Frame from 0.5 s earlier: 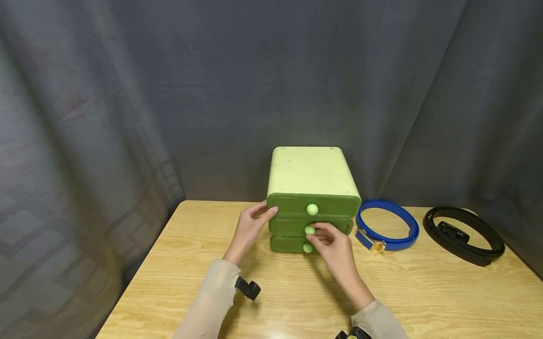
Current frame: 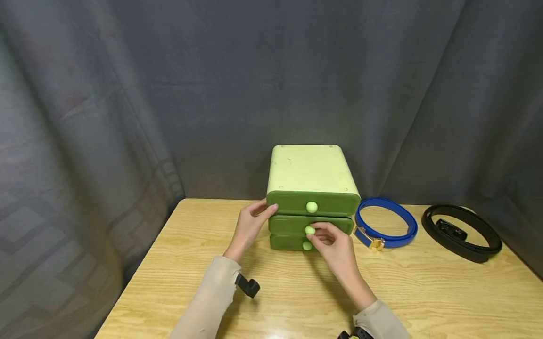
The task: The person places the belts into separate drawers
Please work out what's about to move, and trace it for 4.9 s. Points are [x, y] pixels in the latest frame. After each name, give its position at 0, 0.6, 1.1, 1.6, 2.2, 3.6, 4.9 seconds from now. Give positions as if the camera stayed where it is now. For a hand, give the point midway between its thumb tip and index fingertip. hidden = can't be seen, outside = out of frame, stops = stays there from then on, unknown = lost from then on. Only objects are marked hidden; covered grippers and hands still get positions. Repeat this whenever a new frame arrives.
green drawer with round knob: [308, 225] [310, 231] [311, 236] [311, 239] [313, 244] [314, 251] [314, 252]
right hand: [312, 233] [312, 243] [313, 250] [314, 260] [316, 270] [319, 286] [318, 292]

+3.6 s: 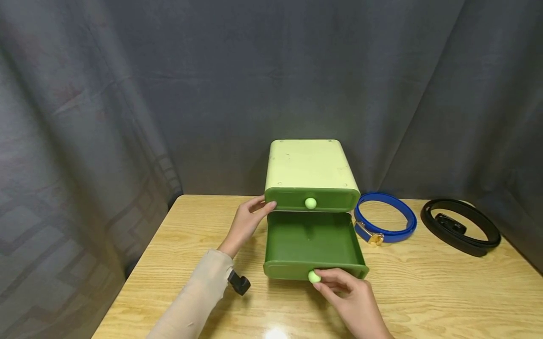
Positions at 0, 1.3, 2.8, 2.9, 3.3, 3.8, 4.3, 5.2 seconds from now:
right hand: [318, 283] [318, 289] [383, 256] [383, 253] [379, 242] [379, 231] [377, 223] [370, 223]

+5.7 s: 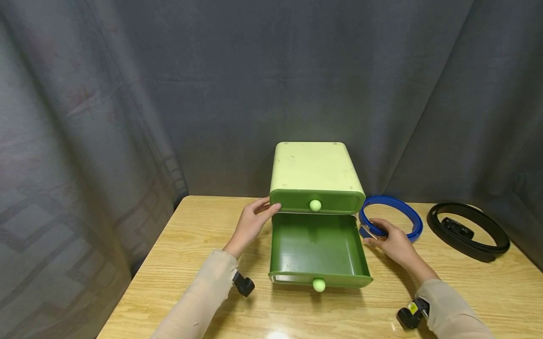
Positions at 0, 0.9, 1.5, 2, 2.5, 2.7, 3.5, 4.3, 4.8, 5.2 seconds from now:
blue belt with gold buckle: [391, 219] [390, 220] [391, 221] [391, 223] [391, 226] [393, 229] [397, 242] [403, 251] [400, 251] [397, 250]
right hand: [372, 231] [375, 234] [379, 229] [390, 228] [400, 230] [404, 230] [409, 238] [419, 247] [417, 250] [416, 254]

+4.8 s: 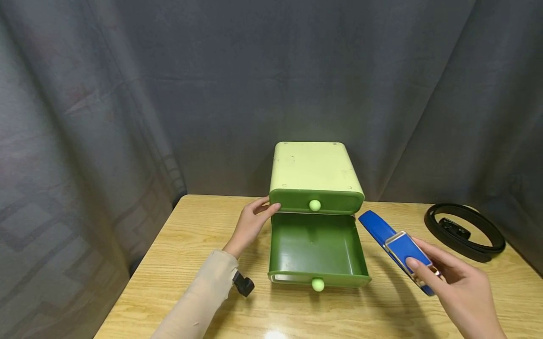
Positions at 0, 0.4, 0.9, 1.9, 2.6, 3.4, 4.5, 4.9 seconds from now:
blue belt with gold buckle: [400, 250] [397, 250] [382, 247] [336, 240] [317, 244] [313, 243] [314, 238] [314, 237]
right hand: [415, 250] [415, 254] [399, 255] [354, 251] [332, 255] [323, 257] [321, 257] [317, 257]

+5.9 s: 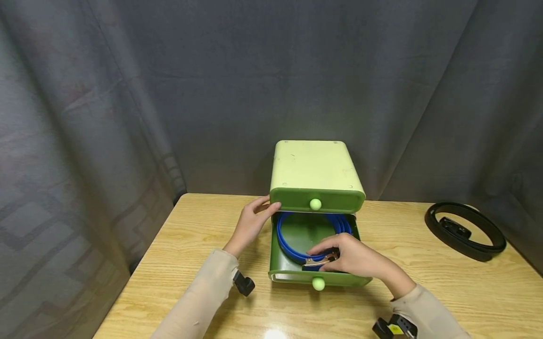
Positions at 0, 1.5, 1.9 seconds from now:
right hand: [317, 267] [318, 255] [324, 259]

